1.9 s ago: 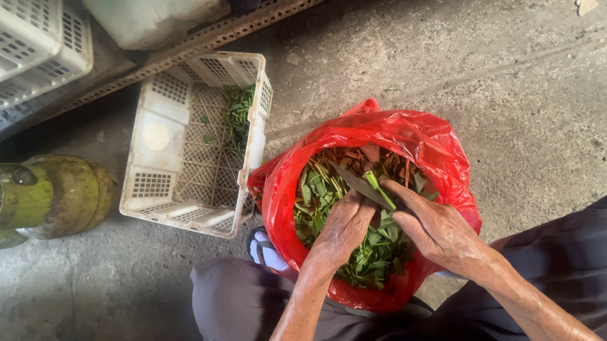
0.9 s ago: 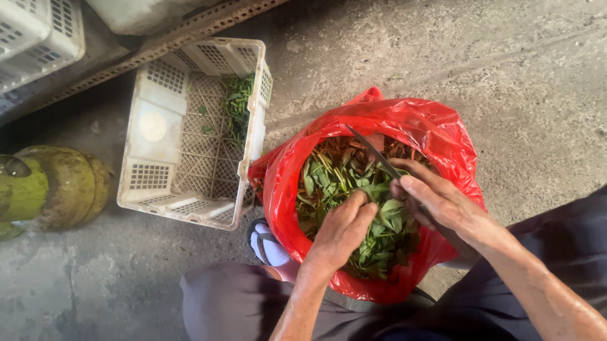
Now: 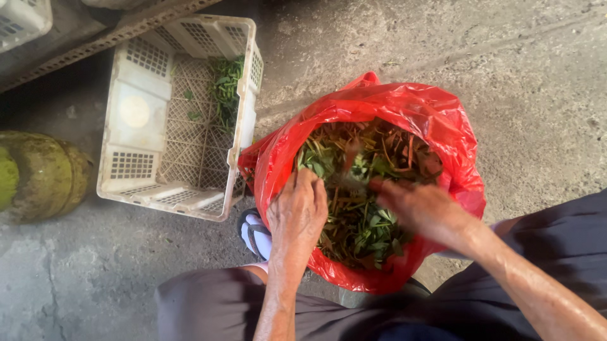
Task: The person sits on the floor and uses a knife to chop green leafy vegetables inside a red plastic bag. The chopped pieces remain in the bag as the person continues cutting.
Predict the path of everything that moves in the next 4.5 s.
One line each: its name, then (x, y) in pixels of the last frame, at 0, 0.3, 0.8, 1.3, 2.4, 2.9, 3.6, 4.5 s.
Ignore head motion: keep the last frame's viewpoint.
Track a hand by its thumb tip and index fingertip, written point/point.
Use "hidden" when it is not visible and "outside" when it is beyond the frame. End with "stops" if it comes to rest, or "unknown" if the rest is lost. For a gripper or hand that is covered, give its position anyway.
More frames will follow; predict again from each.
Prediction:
kitchen knife: (358, 186) (357, 213) (356, 218) (382, 168) (392, 179) (370, 235) (412, 172) (398, 179)
left hand: (319, 180)/(313, 183) (299, 172)/(296, 166) (303, 171)/(301, 166) (303, 171)/(300, 166) (298, 167)/(295, 164) (298, 166)/(297, 164) (323, 179)/(318, 179) (348, 188)/(358, 180)
right hand: (385, 202)/(377, 174) (382, 231)/(367, 203) (380, 233)/(367, 208) (404, 187)/(399, 164) (414, 198)/(409, 175) (392, 249)/(377, 225) (439, 196)/(433, 172) (429, 205)/(404, 180)

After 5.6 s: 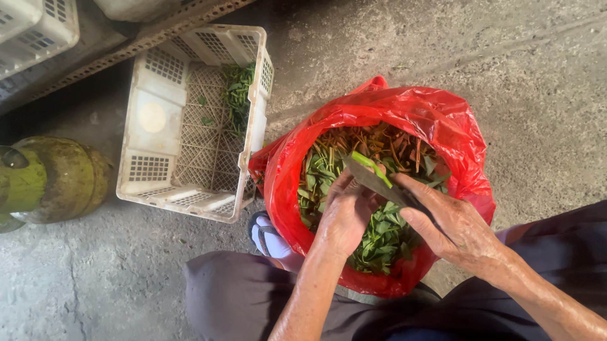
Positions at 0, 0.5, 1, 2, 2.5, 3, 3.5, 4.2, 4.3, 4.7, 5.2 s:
kitchen knife: (384, 188) (382, 181) (378, 194) (372, 198) (376, 208) (384, 183) (380, 176) (372, 173) (381, 146) (425, 142) (400, 194)
red plastic bag of greens: (376, 189) (376, 189) (376, 189) (376, 189) (376, 189) (376, 189) (376, 189) (381, 195) (377, 192) (374, 181) (383, 175)
green vegetable stem: (372, 169) (392, 179) (392, 190) (389, 189) (387, 203) (399, 241) hidden hidden hidden hidden hidden
left hand: (365, 174)/(370, 166) (388, 186)/(395, 191) (386, 201)/(396, 200) (384, 200)/(390, 200) (363, 211)/(385, 200) (394, 237)/(379, 251) (335, 184)/(330, 186) (282, 197)/(271, 188) (287, 214)/(271, 207) (333, 253)/(320, 262) (304, 265)/(315, 278)
right hand: (405, 215)/(403, 178) (411, 206)/(406, 170) (413, 217)/(400, 178) (402, 219)/(396, 180) (411, 227)/(395, 185) (410, 203)/(395, 173) (404, 196)/(398, 176) (389, 195)/(384, 179) (396, 163)/(393, 151) (439, 163)/(435, 152) (424, 216)/(414, 191)

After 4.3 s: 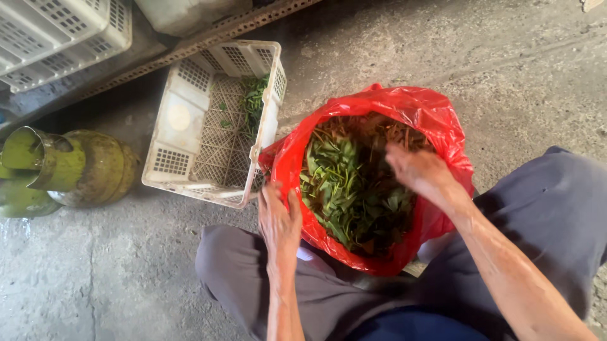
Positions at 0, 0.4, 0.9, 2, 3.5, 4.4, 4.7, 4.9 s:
kitchen knife: (381, 145) (421, 142) (395, 184) (398, 160) (407, 143) (402, 145) stops
red plastic bag of greens: (372, 177) (375, 177) (380, 165) (372, 167) (373, 169) (378, 170) stops
thin leafy sprig: hidden hidden hidden hidden hidden (355, 187) (355, 202) (360, 208)
left hand: (291, 190)/(278, 184) (333, 239)/(320, 250) (303, 240)/(313, 255) (325, 242)/(326, 249) (311, 240)/(309, 247) (358, 199)/(354, 206) (354, 205)/(360, 211) (355, 208)/(362, 212)
right hand: (394, 160)/(393, 151) (432, 160)/(431, 152) (415, 203)/(408, 182) (416, 178)/(411, 163) (415, 148)/(413, 142) (410, 150)/(412, 149) (407, 153)/(408, 150) (408, 156)/(405, 149)

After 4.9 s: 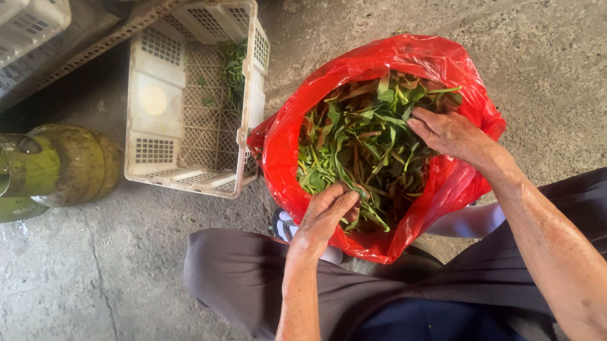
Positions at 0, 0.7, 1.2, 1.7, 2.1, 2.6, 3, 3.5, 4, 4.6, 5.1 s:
kitchen knife: (404, 116) (399, 114) (400, 121) (403, 130) (400, 142) (402, 124) (401, 124) (402, 124) (402, 127) (403, 133) (421, 148)
short stem with leaf: hidden hidden (379, 198) (338, 177) hidden hidden hidden hidden hidden hidden hidden
bunch of leafy greens: hidden hidden hidden hidden hidden hidden hidden hidden (331, 154) (362, 192) (359, 189)
left hand: (354, 194)/(362, 197) (369, 192)/(368, 186) (371, 205)/(372, 206) (338, 188)/(331, 187) (321, 193)/(316, 193) (357, 198)/(347, 182) (375, 221)/(374, 206) (323, 218)/(329, 176) (331, 187)/(337, 167) (348, 194)/(347, 177) (338, 176)/(349, 181)
right hand: (411, 124)/(408, 116) (406, 124)/(407, 117) (408, 129)/(407, 124) (411, 140)/(411, 127) (421, 158)/(419, 134) (417, 141)/(415, 124) (417, 138)/(416, 121) (416, 139)/(414, 121) (416, 141)/(414, 124) (417, 150)/(414, 131) (446, 169)/(444, 150)

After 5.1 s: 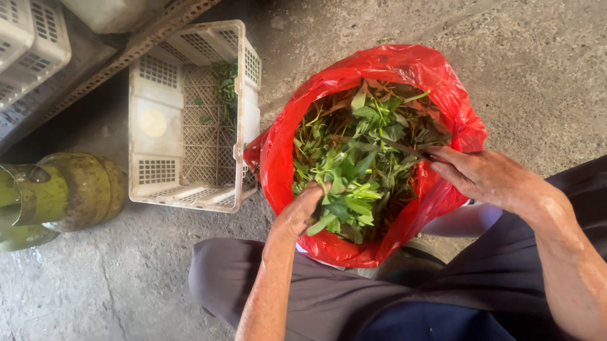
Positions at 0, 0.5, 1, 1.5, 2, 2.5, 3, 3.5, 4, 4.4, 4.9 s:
kitchen knife: (408, 151) (387, 157) (428, 118) (385, 136) (375, 135) (410, 114) (407, 121) (378, 144) (372, 154) (370, 161) (378, 153)
bunch of leafy greens: (345, 194) (353, 190) (370, 152) (363, 141) (362, 136) stops
left hand: (332, 183)/(343, 187) (317, 201)/(343, 184) (348, 144)/(366, 149) (341, 136)/(362, 137) (323, 156)/(311, 144) (350, 131)/(349, 129) (350, 145)/(346, 142) (347, 162)/(343, 155) (356, 164)/(353, 156) (353, 167)/(357, 155) (361, 165)/(352, 147)
right hand: (432, 170)/(430, 152) (406, 180)/(391, 151) (430, 141)/(417, 123) (400, 157)/(396, 132) (395, 158)/(391, 134) (426, 138)/(418, 117) (423, 141)/(411, 122) (399, 165)/(385, 143) (400, 171)/(379, 154) (396, 176)/(376, 161) (401, 169)/(383, 155)

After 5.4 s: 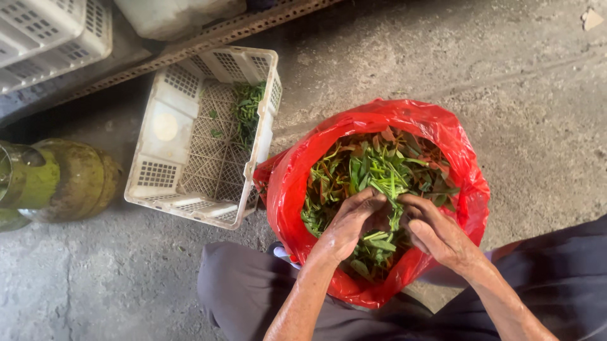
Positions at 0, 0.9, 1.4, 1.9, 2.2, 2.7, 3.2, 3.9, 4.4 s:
kitchen knife: (398, 208) (387, 206) (388, 203) (402, 219) (410, 196) (403, 192) (409, 190) (386, 217) (376, 215)
thin green stalk: (392, 194) (394, 197) (395, 199) (411, 235) hidden hidden hidden hidden hidden
left hand: (383, 197)/(390, 201) (386, 203)/(392, 204) (387, 200)/(390, 198) (408, 236)/(411, 227) (364, 213)/(358, 219) (359, 230)/(365, 228) (380, 235)/(373, 234) (357, 191)/(367, 192) (360, 191)/(371, 194)
right hand: (414, 224)/(402, 201) (408, 227)/(406, 195) (405, 222)/(404, 195) (408, 214)/(396, 198) (410, 213)/(406, 181) (415, 211)/(411, 183) (423, 211)/(417, 186) (411, 239)/(402, 205) (397, 237)/(392, 207)

